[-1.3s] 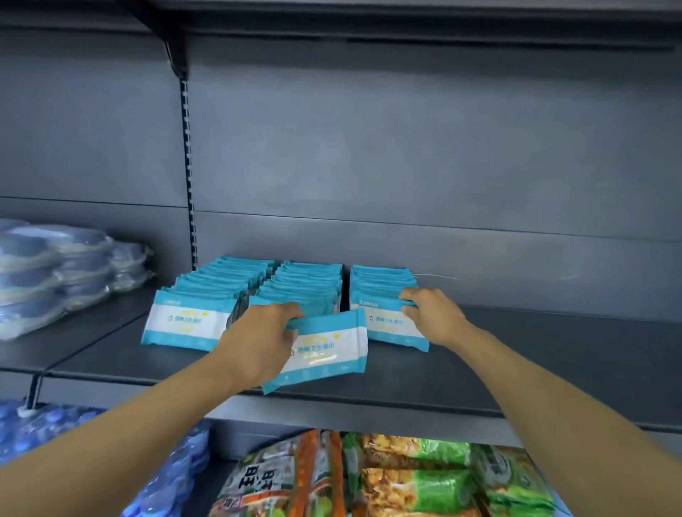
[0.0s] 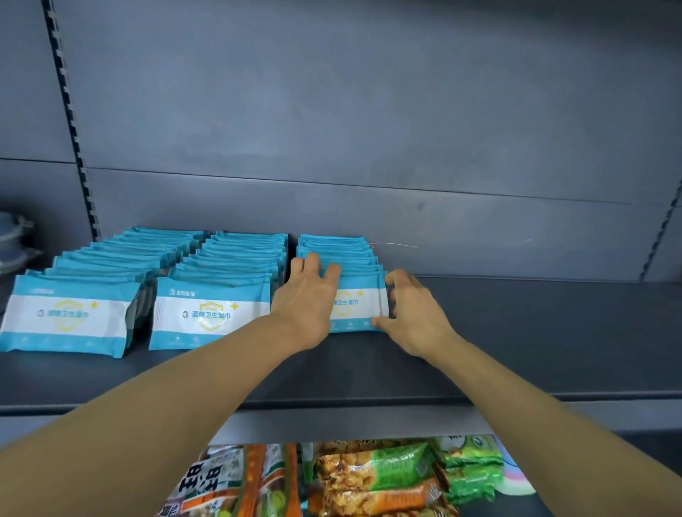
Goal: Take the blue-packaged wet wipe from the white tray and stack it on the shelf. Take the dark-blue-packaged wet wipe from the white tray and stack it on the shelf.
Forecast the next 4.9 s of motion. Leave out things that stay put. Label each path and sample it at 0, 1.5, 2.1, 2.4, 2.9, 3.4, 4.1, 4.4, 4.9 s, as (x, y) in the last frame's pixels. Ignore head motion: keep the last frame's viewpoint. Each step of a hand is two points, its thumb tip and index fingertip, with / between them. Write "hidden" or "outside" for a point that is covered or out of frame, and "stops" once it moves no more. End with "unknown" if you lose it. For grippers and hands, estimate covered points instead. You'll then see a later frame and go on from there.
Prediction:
left hand: (321, 317)/(331, 266) outside outside outside outside outside outside outside outside
right hand: (369, 321)/(383, 288) outside outside outside outside outside outside outside outside

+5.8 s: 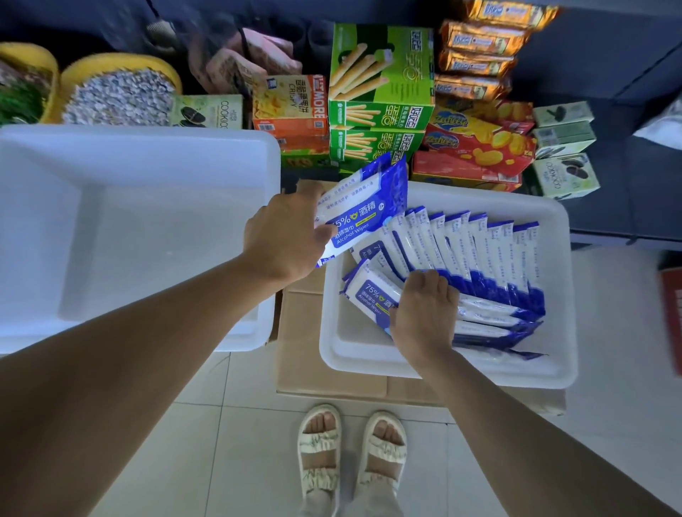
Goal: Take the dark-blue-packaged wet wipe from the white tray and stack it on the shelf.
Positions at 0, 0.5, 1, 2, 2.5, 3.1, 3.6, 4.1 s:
bunch of dark-blue alcohol wipe packs: (359, 211) (364, 216) (370, 158) hidden hidden hidden hidden hidden
bunch of dark-blue alcohol wipe packs: (378, 300) (376, 297) (460, 235) hidden hidden hidden hidden hidden
left hand: (344, 222)/(321, 196) (347, 227)/(325, 207) (347, 160)/(326, 130) unknown
right hand: (402, 333)/(412, 305) (380, 299)/(406, 293) (441, 242)/(465, 218) unknown

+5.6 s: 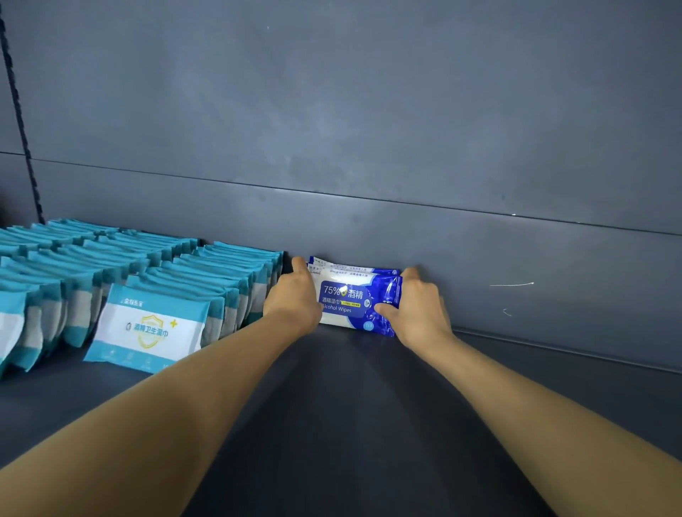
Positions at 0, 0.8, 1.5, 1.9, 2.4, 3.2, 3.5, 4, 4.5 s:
left hand: (317, 303)/(302, 269) (252, 432)/(256, 383) outside outside outside outside outside outside outside
right hand: (377, 303)/(403, 284) (330, 454)/(369, 388) outside outside outside outside outside outside outside

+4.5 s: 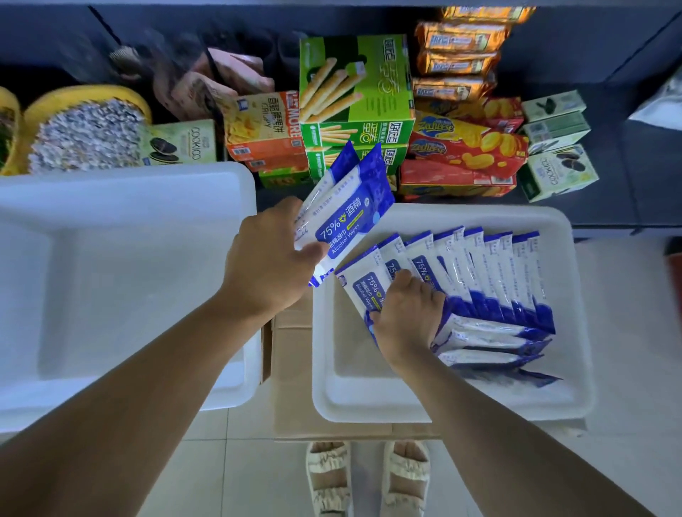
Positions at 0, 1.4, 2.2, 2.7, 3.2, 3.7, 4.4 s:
right hand: (377, 337)/(394, 307) outside unknown

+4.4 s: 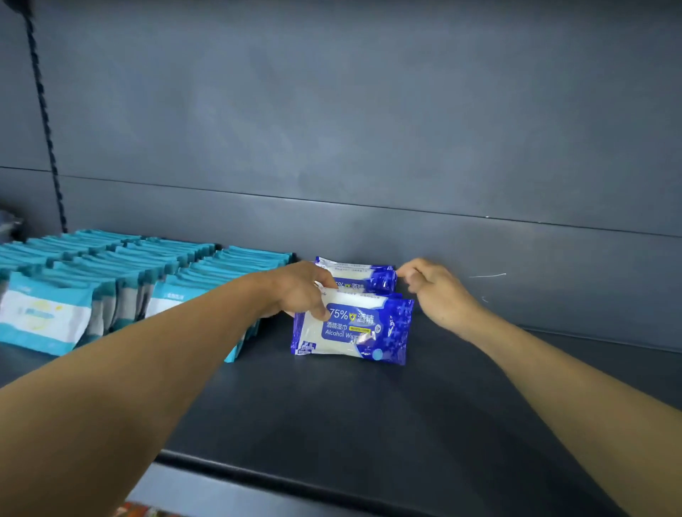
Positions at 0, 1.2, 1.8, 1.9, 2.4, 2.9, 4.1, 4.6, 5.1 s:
bunch of dark-blue alcohol wipe packs: (353, 325) (352, 327) (352, 307) (350, 304) (350, 304) (350, 303) (347, 301) (347, 301) hidden
left hand: (328, 319)/(338, 298) (326, 348)/(318, 294) (324, 321)/(312, 268) (328, 322)/(315, 259) (326, 322)/(323, 260) (316, 311)/(309, 261) (279, 319)/(273, 315) outside outside
right hand: (404, 268)/(396, 274) (373, 294)/(372, 296) (370, 329)/(385, 280) (371, 321)/(386, 278) (362, 316)/(384, 274) (374, 319)/(392, 278) (363, 349)/(385, 315) outside outside

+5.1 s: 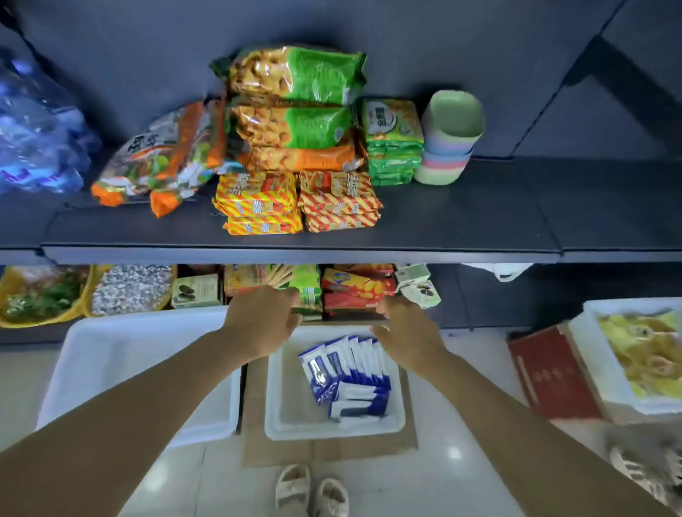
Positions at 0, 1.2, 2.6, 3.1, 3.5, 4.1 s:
bunch of dark-blue alcohol wipe packs: (360, 395) (354, 399) (338, 371) (322, 366) (322, 365) (317, 369)
left hand: (302, 308)/(297, 299) (337, 390)/(335, 391) (335, 362)/(332, 354) (317, 357)/(309, 346) (315, 355)/(304, 345) (310, 362)/(298, 355)
right hand: (375, 319)/(379, 309) (385, 393)/(376, 381) (346, 352)/(346, 359) (369, 400)/(368, 387) (370, 426)/(371, 408) (359, 407)/(369, 387)

